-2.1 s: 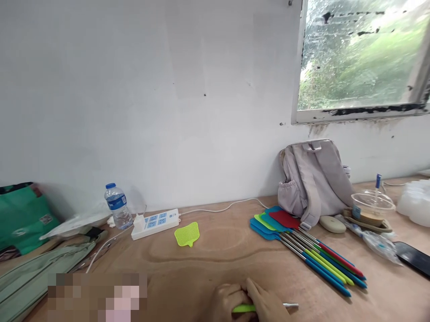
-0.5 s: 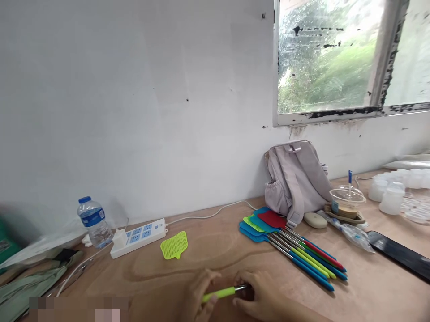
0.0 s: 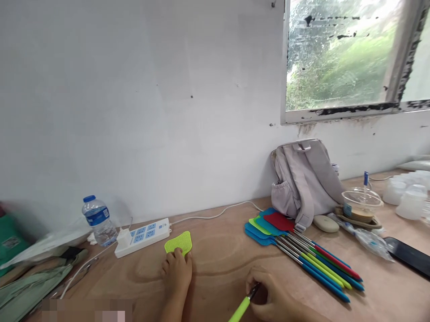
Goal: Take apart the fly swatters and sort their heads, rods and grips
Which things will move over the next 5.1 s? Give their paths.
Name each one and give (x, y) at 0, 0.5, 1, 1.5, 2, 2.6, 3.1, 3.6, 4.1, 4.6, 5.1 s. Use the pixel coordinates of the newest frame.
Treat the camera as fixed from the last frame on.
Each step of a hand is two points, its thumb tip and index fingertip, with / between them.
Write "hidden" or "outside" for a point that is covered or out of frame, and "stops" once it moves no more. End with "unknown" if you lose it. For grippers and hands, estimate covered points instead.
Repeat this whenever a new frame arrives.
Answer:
lime green swatter head: (179, 243) (183, 236) (216, 234) (216, 240) (211, 237) (215, 237) (212, 240) (219, 248) (228, 312) (223, 308) (268, 219)
lime green swatter grip: (239, 310) (256, 243) (281, 268) (275, 276) (275, 274) (279, 273) (275, 279) (292, 278) (308, 297) (305, 300) (322, 246)
metal swatter rod: (255, 291) (261, 282) (245, 259) (241, 250) (241, 253) (245, 254) (242, 259) (253, 262) (273, 301) (272, 302) (296, 233)
left hand: (186, 254)/(181, 254) (183, 251)/(186, 244) (215, 246)/(212, 245) (226, 246)/(223, 241) (224, 244)/(222, 241) unknown
right hand: (258, 305)/(251, 299) (256, 268)/(259, 268) (256, 264)/(257, 263) (260, 264)/(251, 262) (259, 265)/(251, 265) (261, 263)/(259, 267) (258, 267)/(254, 269) (285, 278)/(290, 278) (298, 304)/(293, 298) (296, 307)/(292, 301) (322, 250)/(315, 245)

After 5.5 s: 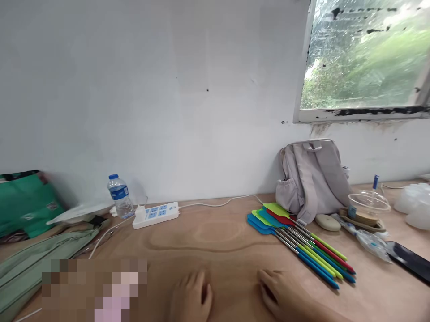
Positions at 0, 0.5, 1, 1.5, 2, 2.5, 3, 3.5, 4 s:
lime green swatter head: (276, 209) (276, 209) (276, 209) (276, 209) (277, 208) (218, 208) (198, 222) (197, 210) (182, 205)
lime green swatter grip: (330, 248) (330, 248) (330, 248) (327, 245) (325, 242) (252, 268) (234, 286) (229, 272) (232, 270)
metal swatter rod: (302, 228) (302, 228) (302, 228) (302, 228) (302, 226) (241, 245) (216, 251) (213, 240) (210, 239)
left hand: (209, 285)/(208, 284) (220, 281)/(220, 291) (214, 281)/(213, 291) (216, 280)/(212, 291) (215, 279)/(212, 291) (233, 258)/(238, 254) (211, 233)/(216, 250) (206, 220)/(211, 236) (187, 215)/(190, 225)
right hand: (262, 283)/(260, 285) (237, 277)/(239, 282) (242, 280)/(240, 281) (303, 241)/(300, 238) (315, 235)/(318, 242) (250, 263)/(248, 272) (227, 264)/(225, 278) (222, 249)/(221, 267) (227, 248)/(227, 276)

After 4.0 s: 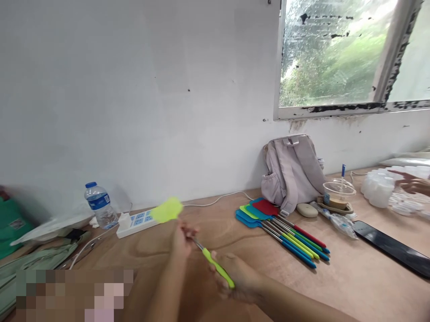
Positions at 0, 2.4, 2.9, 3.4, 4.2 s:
lime green swatter head: (167, 210) (175, 236) (171, 231) (171, 231) hidden
lime green swatter grip: (218, 268) (179, 283) stops
metal swatter rod: (196, 241) hidden hidden (232, 276) (204, 226)
right hand: (213, 248)/(215, 275) (174, 241)/(183, 239) (204, 252)/(200, 253) (254, 321)/(241, 318) (200, 246)/(200, 237)

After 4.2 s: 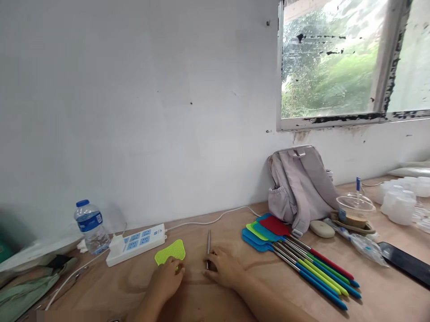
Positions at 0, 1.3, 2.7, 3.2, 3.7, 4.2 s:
red swatter head: (275, 225) (275, 225) (267, 213) (224, 224) (201, 224) (194, 224)
red swatter grip: (332, 264) (332, 264) (315, 248) (285, 267) (235, 299) (241, 302)
metal swatter rod: (300, 242) (300, 242) (294, 233) (238, 270) (221, 272) (222, 274)
right hand: (204, 274)/(203, 262) (237, 305)/(227, 297) (308, 246)/(308, 248) (243, 290)/(233, 282) (232, 284)/(233, 296) (235, 285)/(240, 306)

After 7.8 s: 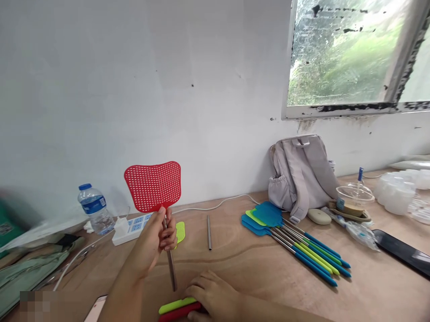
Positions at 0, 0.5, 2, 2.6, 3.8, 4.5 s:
red swatter head: (154, 186) (232, 204) (265, 197) (259, 200) (255, 203) (245, 203)
red swatter grip: (180, 313) hidden (204, 311) stops
metal swatter rod: (169, 255) (231, 268) (259, 271) (266, 276) hidden hidden
left hand: (171, 206)/(170, 222) (231, 228)/(238, 240) (263, 225)/(262, 240) (263, 230)/(264, 248) (259, 233)/(260, 238) (249, 228)/(256, 240)
right hand: outside/(182, 302) (249, 278)/(247, 272) (268, 201)/(273, 218) (268, 199)/(268, 214) (260, 208)/(264, 224) (253, 215)/(257, 235)

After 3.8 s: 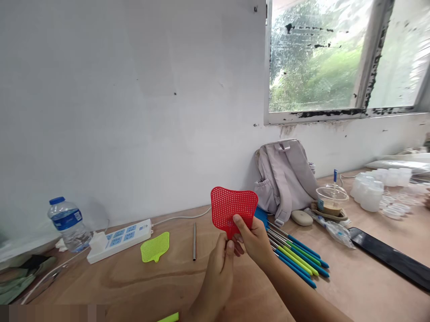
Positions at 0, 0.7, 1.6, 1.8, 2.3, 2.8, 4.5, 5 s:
red swatter head: (234, 210) (224, 211) (247, 195) (252, 191) (247, 197) (239, 203) hidden (158, 251)
metal swatter rod: hidden hidden (228, 272) (231, 275) (231, 270) (233, 270) (199, 242) (195, 241)
left hand: (236, 241)/(239, 246) (227, 236)/(236, 248) (225, 237)/(230, 256) (226, 230)/(230, 255) (234, 237)/(237, 245) (240, 246)/(234, 248) unknown
right hand: (237, 216)/(242, 232) (230, 223)/(235, 243) unknown

